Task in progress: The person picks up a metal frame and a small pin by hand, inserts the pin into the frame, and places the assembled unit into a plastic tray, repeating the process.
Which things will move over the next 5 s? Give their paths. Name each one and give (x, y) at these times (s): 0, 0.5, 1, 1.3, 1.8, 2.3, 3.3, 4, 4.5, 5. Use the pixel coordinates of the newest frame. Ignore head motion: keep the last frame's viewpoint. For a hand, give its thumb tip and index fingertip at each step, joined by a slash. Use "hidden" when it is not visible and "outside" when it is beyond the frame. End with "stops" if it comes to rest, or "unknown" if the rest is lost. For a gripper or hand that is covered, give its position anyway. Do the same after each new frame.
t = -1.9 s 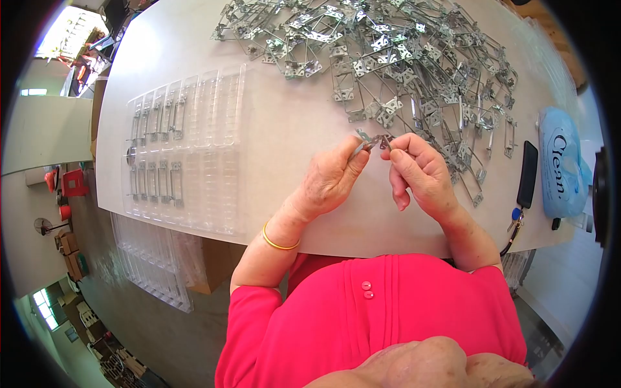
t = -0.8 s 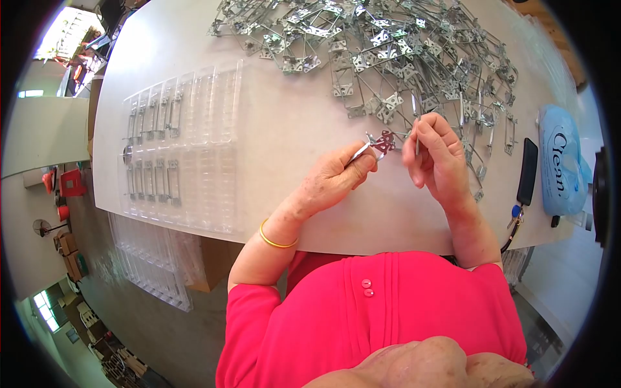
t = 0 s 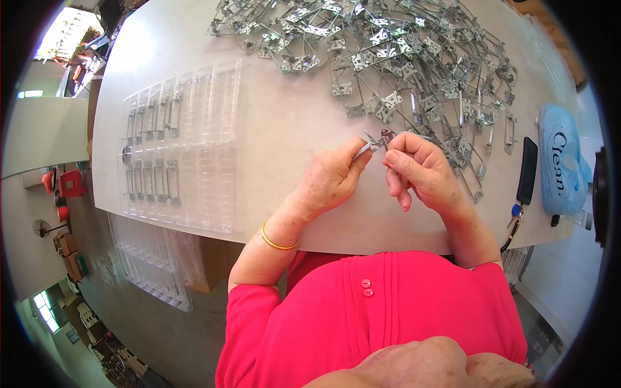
metal wire frame with end plates: (366, 147) (375, 164) (381, 175) (374, 165) (362, 147) (363, 149) (344, 150) (336, 159) (331, 159) (305, 178)
small metal pin: (385, 146) (397, 167) (400, 179) (415, 144) (387, 144) (384, 148) (360, 169) (366, 152) stops
left hand: (367, 157)/(364, 154) (361, 168)/(367, 163) (364, 176)/(369, 174) (375, 170)/(374, 173) (371, 154)/(368, 162) (363, 154)/(363, 149) (309, 137)/(316, 119) (318, 129)/(318, 123) (345, 186)/(338, 184) (302, 200)/(298, 199)
right hand: (392, 154)/(390, 161) (396, 146)/(392, 155) (400, 163)/(407, 161) (420, 133)/(423, 134) (394, 154)/(403, 148) (391, 155)/(392, 168) (372, 178)/(374, 175) (373, 166)/(380, 164) (372, 163)/(376, 165) (371, 161)/(374, 167)

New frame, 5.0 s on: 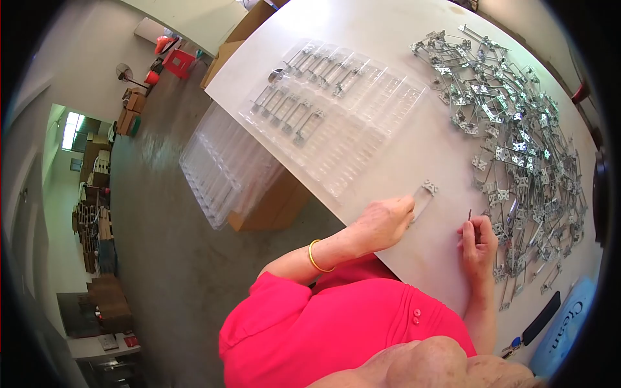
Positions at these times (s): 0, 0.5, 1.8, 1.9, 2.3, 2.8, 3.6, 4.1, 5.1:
metal wire frame with end plates: (420, 202) (329, 132) stops
small metal pin: (470, 215) (470, 215) (469, 215) (469, 215) (469, 215) (469, 216) (424, 255) stops
left hand: (411, 215)/(408, 212) (324, 148)/(322, 147) (317, 144)/(313, 141) (318, 143)/(314, 141) (319, 144)/(313, 140) (294, 124)/(295, 120) (445, 178)/(446, 176) (441, 177)/(430, 171) (472, 193)/(465, 188)
right hand: (468, 224)/(468, 229) (468, 224)/(468, 229) (468, 223)/(468, 229) (468, 223)/(469, 229) (468, 223)/(469, 230) (468, 223)/(468, 230) (432, 267)/(438, 266) (431, 267)/(433, 266) (426, 265)/(429, 263)

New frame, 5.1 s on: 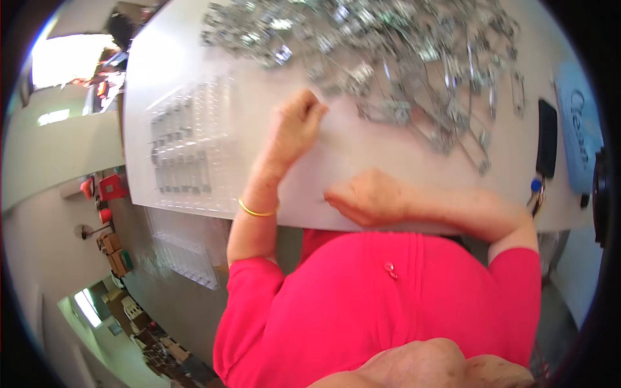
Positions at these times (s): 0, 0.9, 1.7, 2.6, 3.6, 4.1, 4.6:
metal wire frame with end plates: (382, 112) (382, 112) (382, 112) (382, 112) (386, 112) (375, 118) (374, 136)
small metal pin: (324, 199) (395, 194) (407, 245) (387, 215) (387, 157) (419, 113) (411, 116)
left hand: (325, 107)/(315, 111) (337, 250)/(340, 245) (348, 257)/(358, 245) (342, 244)/(328, 244) (371, 117)/(359, 119) (349, 119)/(341, 128) (347, 138)/(341, 149)
right hand: (339, 208)/(341, 203) (409, 204)/(410, 201) (414, 254)/(413, 249) (393, 225)/(393, 221) (390, 168)/(387, 168) (412, 127)/(411, 123) (407, 131)/(406, 121)

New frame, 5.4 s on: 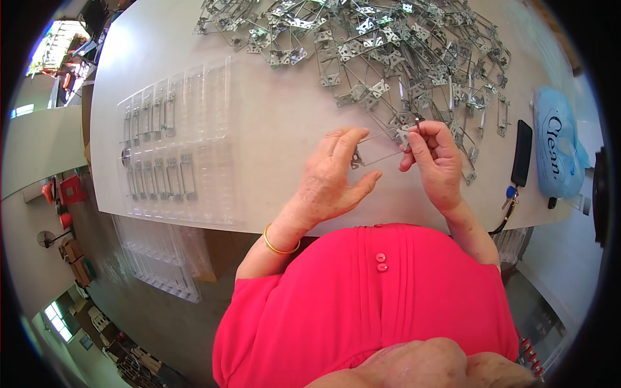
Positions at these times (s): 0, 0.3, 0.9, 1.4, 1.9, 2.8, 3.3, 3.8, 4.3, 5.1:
metal wire frame with end plates: (379, 149) (377, 154) (370, 158) (367, 160) (362, 161) (379, 193) (358, 166) (362, 163) (374, 176) (363, 174)
small metal pin: (417, 124) (413, 126) (404, 144) (394, 143) (387, 148) (403, 168) (385, 157) (384, 157) (396, 178) (395, 158)
left hand: (373, 171)/(366, 133) (371, 170)/(371, 138) (346, 153)/(373, 157) (347, 159)/(369, 160) (355, 173)/(360, 160) (367, 193)/(376, 183) (352, 164)/(360, 166) (354, 174)/(359, 164) (357, 184)/(364, 174) (359, 173)/(367, 179)
right hand: (414, 140)/(413, 132) (411, 141)/(410, 134) (412, 157)/(400, 163) (404, 155)/(393, 166) (395, 160)/(391, 153) (402, 152)/(399, 166) (391, 163)/(390, 176) (390, 164)/(390, 174) (394, 163)/(386, 168) (413, 154)/(411, 152)

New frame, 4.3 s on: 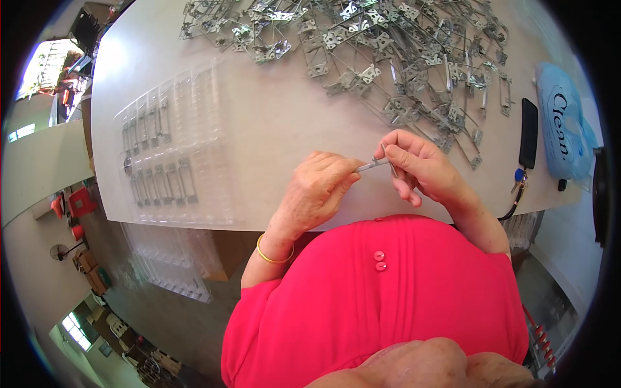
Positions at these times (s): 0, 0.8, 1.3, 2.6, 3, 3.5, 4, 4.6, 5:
metal wire frame with end plates: (370, 166) (359, 165) (362, 160) (363, 172) (365, 135) (334, 146) (344, 157) (358, 157) (367, 171)
small metal pin: (392, 167) (389, 146) (372, 150) (368, 168) (393, 127) (365, 153) (370, 134) (366, 141) (387, 170)
left hand: (353, 176)/(359, 165) (353, 164)/(363, 169) (356, 166)/(357, 160) (354, 165)/(357, 158) (344, 163)/(335, 116) (321, 142)/(344, 124) (333, 150)/(363, 147) (356, 167)/(356, 151) (364, 180)/(364, 173)
right hand: (389, 151)/(381, 157) (408, 140)/(406, 138) (384, 160)/(395, 162) (386, 168)/(385, 164) (412, 135)/(402, 135) (384, 157)/(382, 156) (384, 148)/(386, 143) (379, 152)/(372, 143) (383, 150)/(380, 160)

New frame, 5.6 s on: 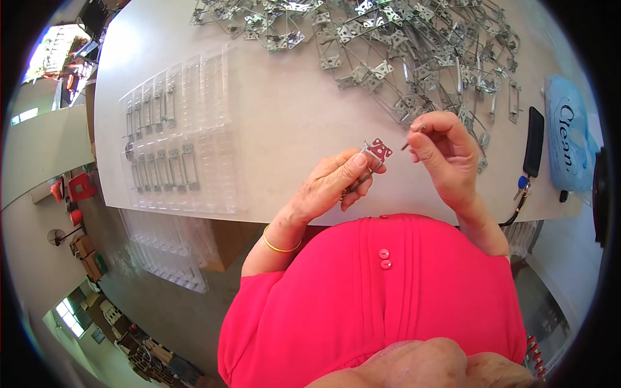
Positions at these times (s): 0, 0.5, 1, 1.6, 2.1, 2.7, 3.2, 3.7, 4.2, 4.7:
metal wire frame with end plates: (367, 167) (368, 158) (361, 149) (380, 169) (366, 159) (362, 146) (346, 149) (326, 136) (296, 149) (225, 135)
small metal pin: (406, 145) (388, 144) (375, 143) (382, 144) (388, 146) (376, 144) (383, 133) stops
left hand: (364, 153)/(380, 171) (363, 151)/(378, 165) (362, 160)/(361, 144) (374, 182)/(371, 170) (359, 147)/(377, 162) (368, 160)/(359, 141) (346, 158)/(354, 136) (346, 158)/(343, 150) (308, 169)/(301, 174) (233, 158)/(232, 156)
right hand: (415, 144)/(420, 131) (396, 151)/(406, 148) (387, 154)/(391, 149) (391, 157)/(397, 164) (407, 148)/(408, 145) (387, 159)/(390, 163) (394, 144)/(395, 146) (389, 146)/(392, 146) stops

